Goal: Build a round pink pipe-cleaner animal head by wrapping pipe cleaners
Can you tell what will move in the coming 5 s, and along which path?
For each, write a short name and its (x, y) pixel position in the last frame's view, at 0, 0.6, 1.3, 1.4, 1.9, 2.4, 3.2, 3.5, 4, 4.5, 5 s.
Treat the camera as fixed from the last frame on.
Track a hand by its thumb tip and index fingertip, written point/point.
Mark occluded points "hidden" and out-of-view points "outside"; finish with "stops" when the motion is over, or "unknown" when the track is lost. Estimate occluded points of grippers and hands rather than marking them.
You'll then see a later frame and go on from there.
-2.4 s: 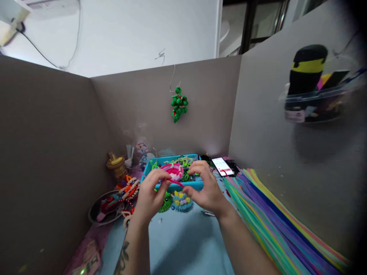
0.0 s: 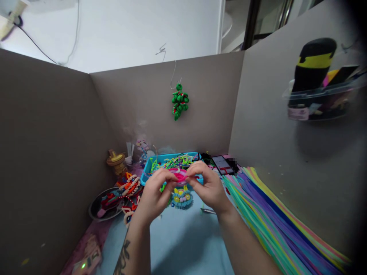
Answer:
left hand: (175, 182)/(178, 184) (180, 180)/(182, 178) (180, 182)/(182, 183) (180, 183)/(182, 184) (176, 187)/(178, 180) (176, 188)/(176, 180) (177, 187)/(178, 179) (179, 188)/(182, 181) (179, 187)/(180, 179) (179, 187)/(182, 183) (178, 187)/(177, 181)
right hand: (188, 177)/(188, 177) (186, 180)/(180, 174) (183, 183)/(180, 180) (182, 184)/(180, 183) (183, 186)/(186, 187) (184, 185)/(184, 185) (187, 178)/(191, 169) (187, 180)/(191, 168) (186, 178)/(185, 175) (187, 180)/(188, 184) (186, 180)/(182, 176)

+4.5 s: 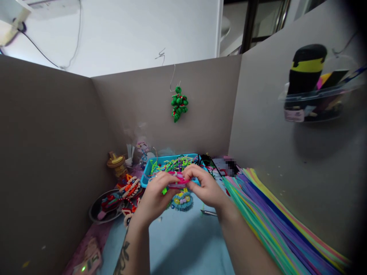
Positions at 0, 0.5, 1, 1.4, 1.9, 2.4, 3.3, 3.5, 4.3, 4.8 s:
left hand: (179, 189)/(181, 184) (177, 189)/(176, 182) (176, 187)/(173, 184) (178, 187)/(179, 182) (175, 187)/(180, 185) (177, 189)/(178, 183) (181, 187)/(182, 183) (180, 185)/(183, 184) (176, 186)/(178, 186) (176, 183)/(176, 187)
right hand: (186, 181)/(187, 185) (185, 181)/(181, 178) (181, 182)/(181, 174) (181, 184)/(185, 179) (181, 184)/(184, 176) (184, 181)/(184, 178) (185, 184)/(186, 187) (184, 184)/(185, 187) (184, 184)/(185, 187) (183, 182)/(179, 181)

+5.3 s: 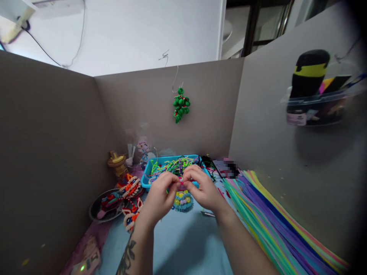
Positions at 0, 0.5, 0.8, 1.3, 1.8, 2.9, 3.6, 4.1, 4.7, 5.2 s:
left hand: (178, 183)/(180, 187) (180, 184)/(182, 181) (180, 183)/(181, 186) (182, 182)/(183, 186) (173, 178)/(173, 184) (171, 182)/(171, 186) (175, 181)/(175, 184) stops
right hand: (185, 181)/(185, 186) (189, 178)/(191, 183) (189, 178)/(189, 184) (189, 178)/(189, 184) (196, 171)/(189, 165) (188, 181)/(188, 188) (184, 181)/(180, 179) (183, 183)/(182, 185) stops

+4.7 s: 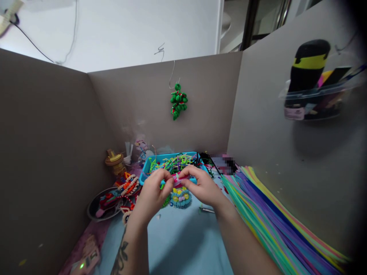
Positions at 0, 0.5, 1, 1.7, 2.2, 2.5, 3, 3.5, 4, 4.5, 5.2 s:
left hand: (172, 178)/(171, 183) (173, 180)/(172, 185) (171, 177)/(173, 179) (170, 176)/(174, 176) (174, 186)/(173, 187) (176, 188)/(177, 189) (177, 189)/(179, 187) (175, 186)/(176, 185) (176, 184)/(177, 186) (170, 183)/(176, 184) (174, 192)/(183, 191)
right hand: (180, 180)/(178, 181) (180, 180)/(179, 180) (180, 180)/(179, 179) (181, 178)/(181, 177) (187, 178)/(183, 177) (182, 182)/(182, 182) (184, 181)/(187, 187) (178, 180)/(183, 183) (178, 179)/(182, 184) (179, 185)/(179, 183) (190, 189)/(184, 191)

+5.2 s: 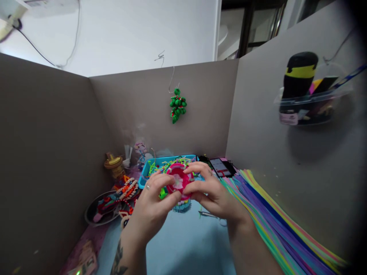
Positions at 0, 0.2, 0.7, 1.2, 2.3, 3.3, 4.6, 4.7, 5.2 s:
round pink pipe-cleaner animal head: (178, 181) (178, 181) (178, 178) (178, 180) (187, 186) (177, 177) (179, 174) stops
left hand: (173, 195)/(183, 195) (173, 195)/(182, 195) (170, 190)/(178, 191) (170, 191)/(178, 191) (181, 197)/(190, 197) (183, 185)/(175, 164) (177, 176)/(169, 162) (178, 176)/(169, 163) (174, 174)/(166, 162)
right hand: (190, 193)/(183, 195) (190, 192)/(187, 194) (189, 188)/(186, 189) (188, 189)/(186, 191) (192, 174)/(188, 172) (190, 170)/(192, 159) (190, 169)/(188, 172) (190, 170)/(189, 174) (196, 170)/(197, 174)

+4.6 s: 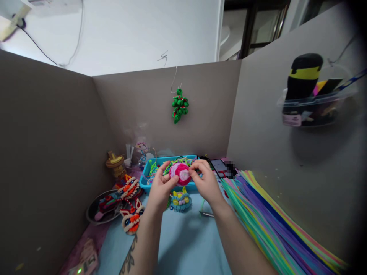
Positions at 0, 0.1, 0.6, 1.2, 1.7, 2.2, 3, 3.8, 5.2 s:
round pink pipe-cleaner animal head: (181, 174) (180, 175) (178, 173) (179, 174) (177, 173) (180, 176) (180, 188) (181, 190) (175, 178)
left hand: (179, 176)/(170, 162) (180, 176)/(171, 163) (176, 174)/(168, 162) (181, 177)/(173, 163) (177, 175)/(167, 163) (175, 174)/(168, 163) (171, 170)/(184, 174) (178, 173)/(188, 179) (182, 183)/(171, 160)
right hand: (192, 170)/(190, 172) (191, 170)/(190, 174) (197, 171)/(199, 175) (191, 175)/(189, 179) (202, 169)/(204, 176) (185, 175)/(186, 165) (173, 187)/(179, 168) (178, 182)/(183, 167) (180, 179)/(179, 179)

